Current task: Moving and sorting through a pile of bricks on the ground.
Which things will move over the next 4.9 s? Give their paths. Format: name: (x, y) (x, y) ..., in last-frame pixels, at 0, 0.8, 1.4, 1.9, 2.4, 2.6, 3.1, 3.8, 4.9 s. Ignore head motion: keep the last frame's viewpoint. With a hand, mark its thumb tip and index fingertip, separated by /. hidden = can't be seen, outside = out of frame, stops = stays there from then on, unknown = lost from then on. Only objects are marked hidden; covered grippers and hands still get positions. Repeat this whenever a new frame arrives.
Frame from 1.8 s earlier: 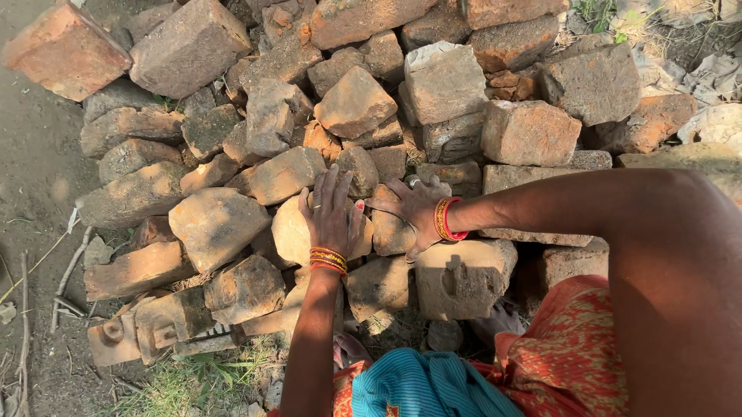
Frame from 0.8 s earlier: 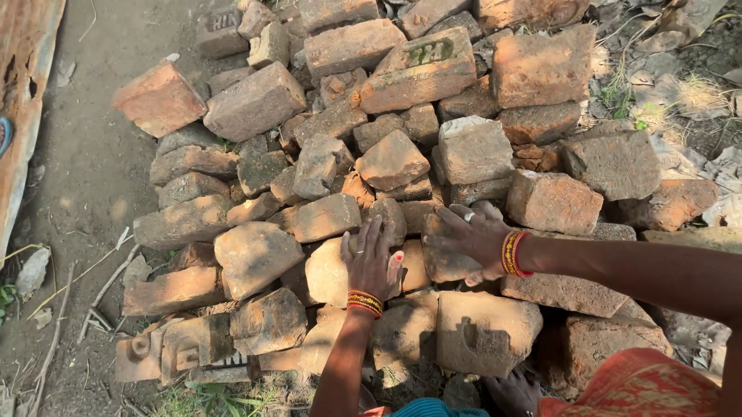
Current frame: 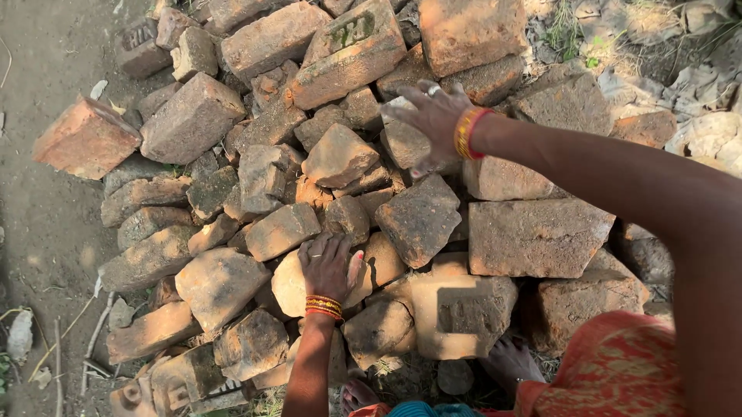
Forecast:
grey half brick with white edge: (415, 133) (393, 134) (404, 131) stops
large orange broken brick: (472, 31) (472, 31) (472, 31) (479, 34) (485, 36) (487, 37) (470, 77) (474, 73) (444, 90)
left hand: (360, 254)/(348, 237) (359, 254)/(348, 240) (360, 257)/(357, 234) (362, 254)/(360, 236) (362, 251)/(359, 233) (361, 251)/(358, 236) (359, 256)/(353, 245) (360, 255)/(353, 246) (327, 254)/(308, 226)
right hand: (418, 178)/(379, 112) (416, 184)/(362, 120) (462, 136)/(422, 76) unknown

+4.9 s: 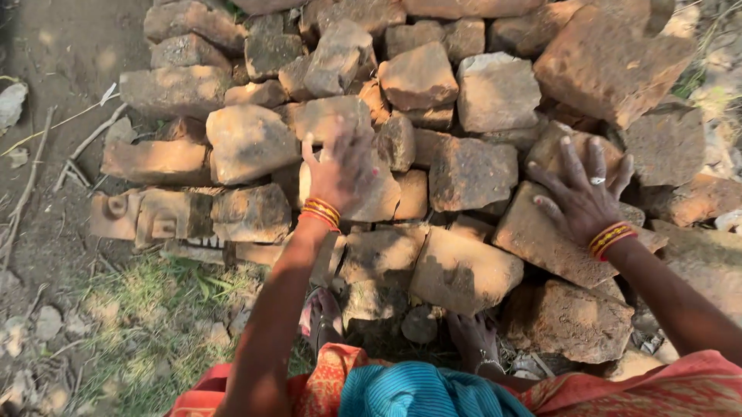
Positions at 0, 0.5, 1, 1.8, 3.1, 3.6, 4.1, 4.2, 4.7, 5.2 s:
broad tan and grey broken brick: (250, 142) (250, 142) (250, 142) (264, 139) (201, 92) (214, 121) stops
rough grey brick chunk: (340, 58) (340, 58) (340, 58) (340, 58) (340, 58) (340, 58) (362, 48) (355, 50) outside (368, 21)
left hand: (369, 173)/(365, 137) (324, 101)/(321, 55) (269, 119)/(286, 113) (266, 185)/(264, 127) (229, 100)/(186, 84) (329, 82)/(288, 23) (378, 80)/(348, 20) (365, 79)/(335, 12) (330, 15)/outside (449, 89)/(460, 6)
right hand: (537, 201)/(531, 167) (535, 188)/(531, 158) (530, 191)/(522, 158) (548, 211)/(546, 173) (569, 218)/(569, 180) (571, 210)/(570, 172) (574, 211)/(575, 173) stops

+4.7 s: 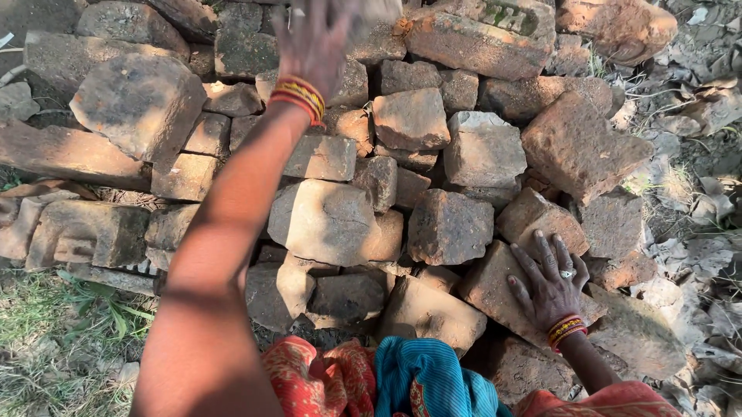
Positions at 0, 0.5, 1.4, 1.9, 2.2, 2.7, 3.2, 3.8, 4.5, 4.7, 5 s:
rough grey brick chunk: (362, 14) (368, 62) stops
angular orange-brown brick chunk: (410, 118) (410, 118) (488, 54) (433, 102) stops
small rectangular tan brick piece: (319, 158) (319, 158) (319, 158) (319, 158) (324, 169) (318, 164) (337, 145) (267, 107) (253, 132) stops
small rounded yellowish-brown brick fragment: (376, 182) (376, 182) (376, 182) (376, 182) (376, 182) (376, 182) (376, 182) (376, 182) (361, 168) (362, 170) (372, 165)
left hand: (324, 37)/outside (425, 147)/(450, 76) (480, 91)/(491, 4) (374, 147)/(402, 116) (342, 143)/(316, 122) (351, 172)/(342, 99) (344, 172)/(320, 109) (273, 133)/(270, 82) (406, 182)/(369, 140) (380, 201)/(391, 142) (380, 196)/(378, 142)

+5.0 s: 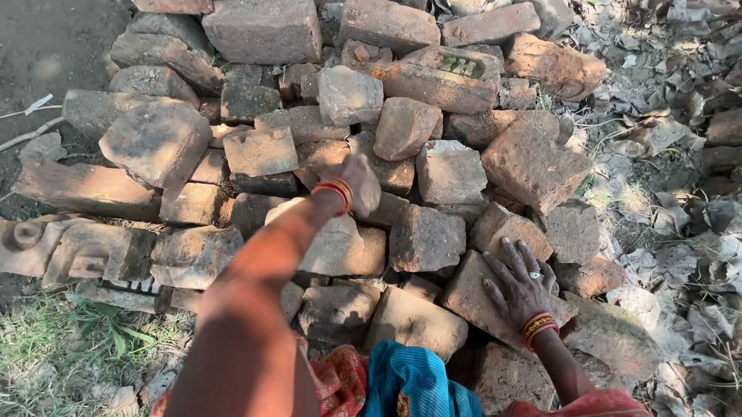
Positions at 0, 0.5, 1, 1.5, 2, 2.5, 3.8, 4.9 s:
small rounded yellowish-brown brick fragment: (357, 185) (367, 153) (374, 177) (374, 177) (354, 197) (331, 202) (336, 199) (351, 185)
flat pale cream brick piece: (318, 237) (318, 237) (318, 237) (322, 231) (307, 249) (299, 253) (293, 256) (293, 256)
left hand: (366, 214)/(362, 166) (335, 157)/(328, 116) (357, 195)/(358, 148) (327, 236)/(329, 189) (300, 245)/(314, 206) (293, 267)/(319, 210) (328, 215)/(354, 162) (342, 210)/(368, 190)

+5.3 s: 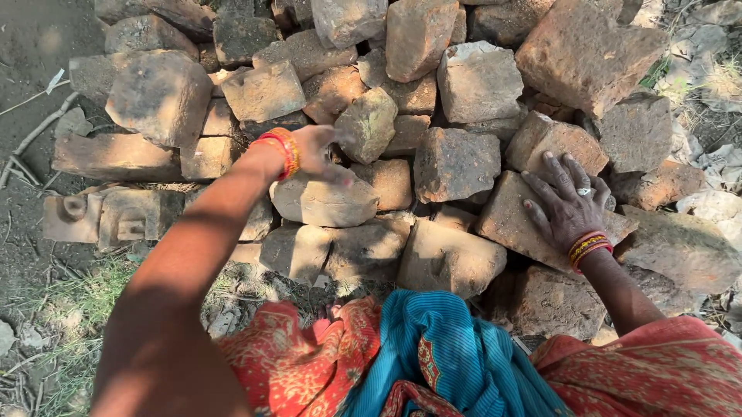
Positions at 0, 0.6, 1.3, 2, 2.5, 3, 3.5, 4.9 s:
dark square half brick with orange patches: (457, 164) (457, 164) (457, 164) (457, 164) (442, 158) (420, 182) stops
angular orange-brown brick chunk: (420, 37) (420, 37) (420, 37) (420, 37) (420, 37) (420, 37) (405, 33) (387, 57)
flat pale cream brick piece: (323, 196) (337, 194) (339, 179) (328, 174) stops
left hand: (350, 187)/(354, 140) (321, 217)/(340, 162) (311, 187)/(336, 167) (332, 279)/(354, 222) (330, 277)/(354, 224) (327, 276)/(343, 227) (331, 271)/(346, 224) (328, 270)/(349, 221)
right hand: (527, 206)/(528, 176) (532, 200)/(533, 171) (535, 206)/(534, 176) (470, 210)/(418, 148) (449, 197)/(415, 141) (438, 205)/(406, 154) (405, 36)/outside (409, 97)/(393, 57)

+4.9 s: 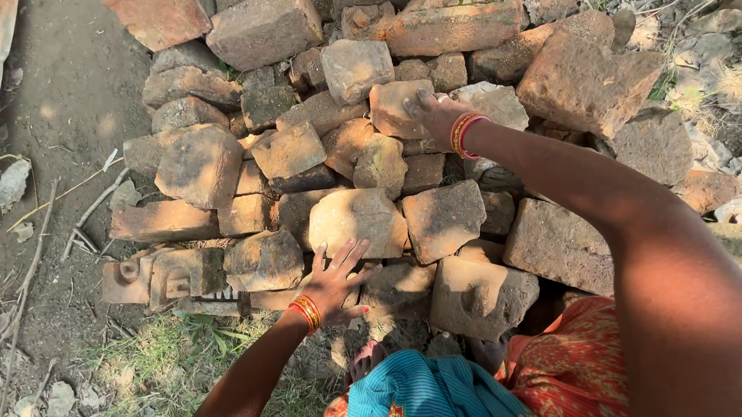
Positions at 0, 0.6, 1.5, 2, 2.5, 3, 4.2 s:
grey half brick with white edge: (496, 107) (496, 107) (485, 117) (475, 115) stops
large orange broken brick: (588, 83) (588, 83) (588, 83) (588, 83) (588, 83) (581, 69) (568, 64)
left hand: (361, 317)/(378, 268) (361, 313)/(379, 265) (366, 309)/(382, 263) (366, 308)/(381, 261) (361, 310)/(378, 261) (359, 300)/(376, 256) (336, 285)/(351, 240)
right hand: (428, 141)/(408, 105) (461, 273)/(411, 215) (493, 156)/(459, 81) (481, 160)/(442, 90) unknown

